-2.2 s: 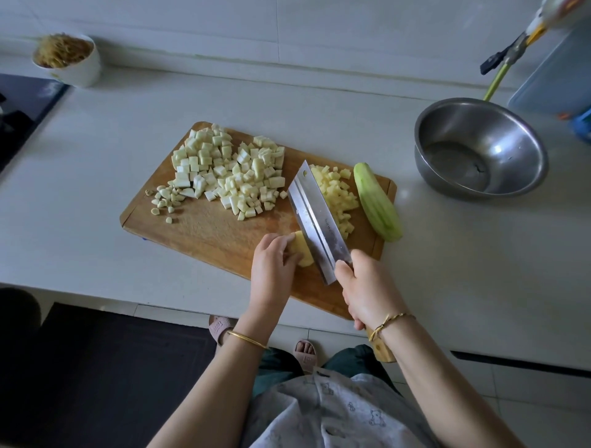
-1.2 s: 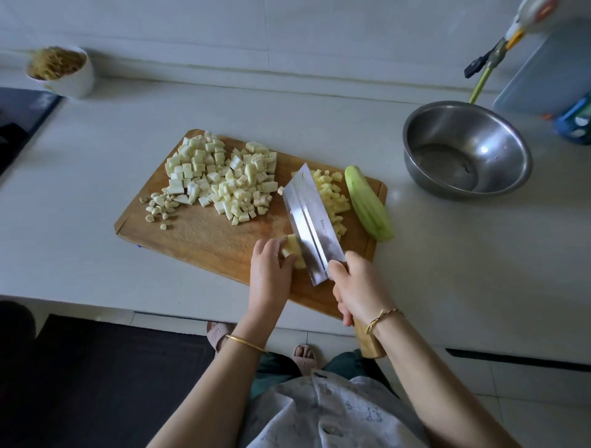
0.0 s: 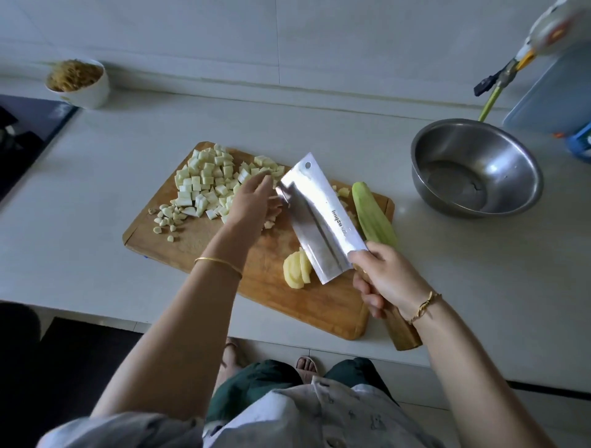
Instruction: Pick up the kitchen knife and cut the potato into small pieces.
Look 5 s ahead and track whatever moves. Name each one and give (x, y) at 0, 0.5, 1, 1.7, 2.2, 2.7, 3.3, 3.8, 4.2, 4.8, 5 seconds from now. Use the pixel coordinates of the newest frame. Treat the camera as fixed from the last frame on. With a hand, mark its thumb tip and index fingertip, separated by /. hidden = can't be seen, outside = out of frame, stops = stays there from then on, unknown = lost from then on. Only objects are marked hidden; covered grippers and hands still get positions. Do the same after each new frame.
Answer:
steel cleaver with wooden handle: (323, 222) (327, 218) (349, 229) (325, 248) (324, 252) (319, 247) (308, 248) (314, 246) (312, 252) (303, 252) (308, 249)
left hand: (269, 179)/(274, 177) (243, 176)/(240, 165) (315, 258)/(300, 241) (291, 280)/(266, 243) (296, 275)/(284, 245) (297, 259)/(285, 247) (293, 274)/(286, 257) (297, 273)/(281, 244) (295, 282)/(281, 257) (292, 281)/(284, 261) (296, 281)/(281, 255)
right hand: (348, 255)/(354, 269) (351, 251)/(358, 262) (371, 267)/(376, 279) (353, 282)/(369, 295) (351, 283)/(372, 296) (346, 279)/(361, 296) (335, 279)/(345, 295) (340, 279)/(351, 297) (338, 286)/(353, 303) (331, 286)/(341, 301) (336, 283)/(347, 298)

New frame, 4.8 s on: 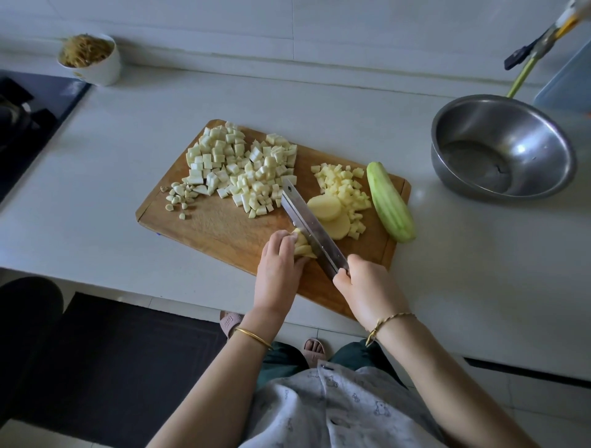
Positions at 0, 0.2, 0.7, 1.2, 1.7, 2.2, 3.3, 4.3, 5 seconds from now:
steel cleaver with wooden handle: (315, 231) (320, 229) (318, 232) (313, 232) (315, 233) (311, 235) (304, 238) (375, 193) (372, 197)
bunch of cut potato strips: (303, 246) (302, 249) (300, 246) (297, 246) (295, 250) (295, 251) (286, 253) (332, 241) (332, 241)
stack of round potato slices: (329, 214) (329, 214) (329, 214) (329, 214) (329, 214) (329, 214) (329, 214) (340, 218) (308, 189)
left hand: (303, 262)/(294, 241) (306, 261)/(292, 235) (303, 253)/(291, 240) (301, 255)/(292, 239) (301, 256)/(289, 243) (301, 256)/(292, 245) (296, 259)/(289, 250) (350, 244)/(328, 195) (308, 190)/(302, 176)
right hand: (343, 267)/(353, 282) (347, 263)/(359, 279) (348, 264)/(359, 280) (340, 264)/(350, 279) (345, 266)/(356, 282) (340, 267)/(352, 282) (335, 270)/(347, 284) (396, 239)/(411, 252) (393, 240)/(404, 256)

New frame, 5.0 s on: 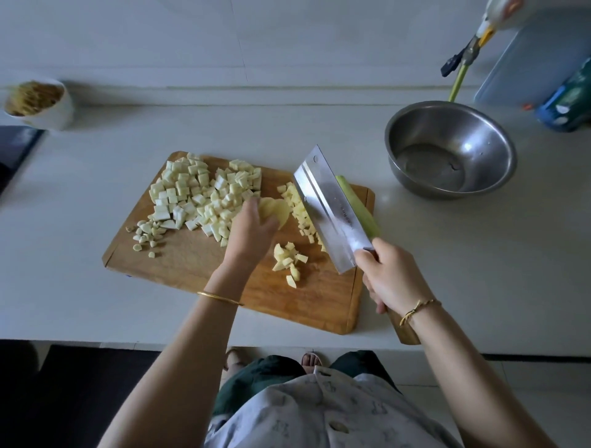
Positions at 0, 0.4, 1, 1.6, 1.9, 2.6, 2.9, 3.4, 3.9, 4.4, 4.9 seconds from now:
steel cleaver with wooden handle: (334, 213) (300, 269) (326, 232) (314, 243) (317, 227) (308, 232) (305, 232) (318, 225) (306, 228) (298, 231) (297, 223)
stack of round potato slices: (273, 212) (228, 243) (263, 259) (265, 259) (284, 250) (285, 250) (275, 255) (285, 248) (286, 250) (284, 250) (281, 250)
left hand: (274, 213)/(267, 200) (222, 242)/(206, 233) (255, 252)/(242, 245) (256, 246)/(245, 241) (272, 240)/(267, 230) (287, 269)/(271, 225) (269, 258)/(257, 236) (280, 241)/(269, 225) (293, 264)/(273, 219) (287, 265)/(270, 228) (282, 257)/(270, 227)
right hand: (360, 252)/(372, 267) (336, 295)/(343, 303) (358, 261)/(362, 270) (349, 269)/(358, 277) (350, 258)/(355, 267) (333, 259)/(346, 272) (335, 264)/(347, 276) (345, 254)/(351, 270) (332, 258)/(343, 274) (320, 258)/(328, 274) (316, 251)/(324, 270)

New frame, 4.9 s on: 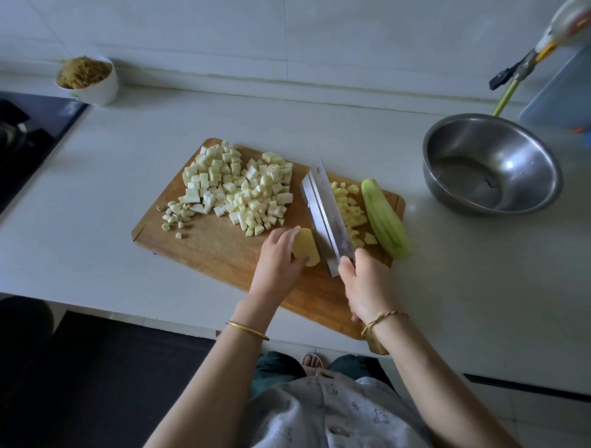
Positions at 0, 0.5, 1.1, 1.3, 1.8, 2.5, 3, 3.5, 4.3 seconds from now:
steel cleaver with wooden handle: (328, 222) (318, 225) (319, 225) (314, 225) (325, 219) (311, 230) (355, 207) (358, 215) (324, 223)
stack of round potato slices: (306, 247) (305, 247) (304, 248) (301, 248) (303, 248) (298, 248) (311, 246) (322, 240) (320, 238)
left hand: (306, 253)/(297, 222) (299, 252)/(297, 227) (294, 245)/(292, 238) (295, 245)/(292, 238) (293, 244)/(289, 236) (295, 241)/(290, 244) (295, 238)/(291, 234) (331, 240)/(310, 218) (325, 245)/(308, 227)
right hand: (344, 252)/(350, 272) (334, 257)/(338, 272) (336, 257)/(342, 277) (328, 257)/(332, 272) (339, 254)/(342, 276) (323, 260)/(325, 279) (372, 246)/(371, 264) (374, 255)/(384, 274) (343, 283)/(365, 280)

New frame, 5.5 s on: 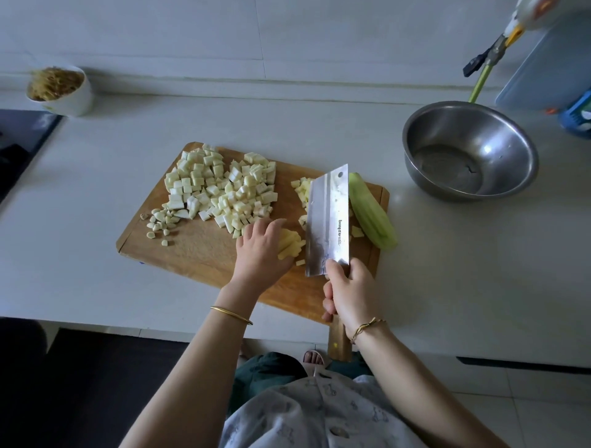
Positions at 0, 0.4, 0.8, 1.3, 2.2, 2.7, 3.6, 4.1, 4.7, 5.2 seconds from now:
steel cleaver with wooden handle: (329, 223) (331, 222) (322, 220) (317, 207) (317, 198) (309, 197) (299, 209) (308, 199) (304, 206) (304, 204)
left hand: (290, 253)/(281, 215) (291, 252)/(275, 219) (290, 252)/(278, 222) (289, 251)/(279, 213) (295, 250)/(291, 215) (294, 251)/(284, 218) (289, 259)/(286, 231) (291, 254)/(285, 237) (296, 245)/(290, 249) (296, 245)/(289, 250)
right hand: (329, 259)/(332, 275) (326, 257)/(329, 277) (321, 256)/(324, 273) (332, 241)/(340, 255) (332, 231)/(339, 244) (323, 235)/(333, 247) (312, 245)/(319, 256) (321, 235)/(329, 252) (315, 241)/(323, 253) (315, 236)/(321, 250)

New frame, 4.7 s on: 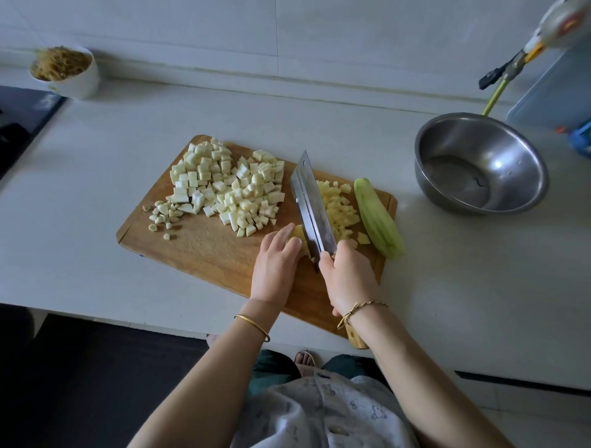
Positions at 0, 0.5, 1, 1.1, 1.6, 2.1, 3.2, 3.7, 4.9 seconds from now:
steel cleaver with wooden handle: (314, 210) (314, 208) (313, 213) (311, 216) (305, 210) (319, 198) (310, 207) (307, 206) (300, 211)
stack of round potato slices: (301, 240) (299, 237) (297, 241) (296, 242) (296, 239) (300, 239) (297, 242) (293, 243) (286, 244)
left hand: (302, 248)/(295, 251) (302, 248)/(294, 252) (297, 247)/(291, 247) (296, 246)/(290, 248) (294, 245)/(291, 251) (297, 249)/(295, 242) (290, 243)/(291, 232) (285, 243)/(283, 242) (281, 244)/(280, 242)
right hand: (323, 246)/(330, 259) (322, 241)/(328, 255) (326, 245)/(333, 263) (323, 244)/(329, 262) (313, 247)/(319, 260) (324, 235)/(327, 253) (315, 243)/(317, 259) (316, 244)/(320, 262) (305, 247)/(308, 264)

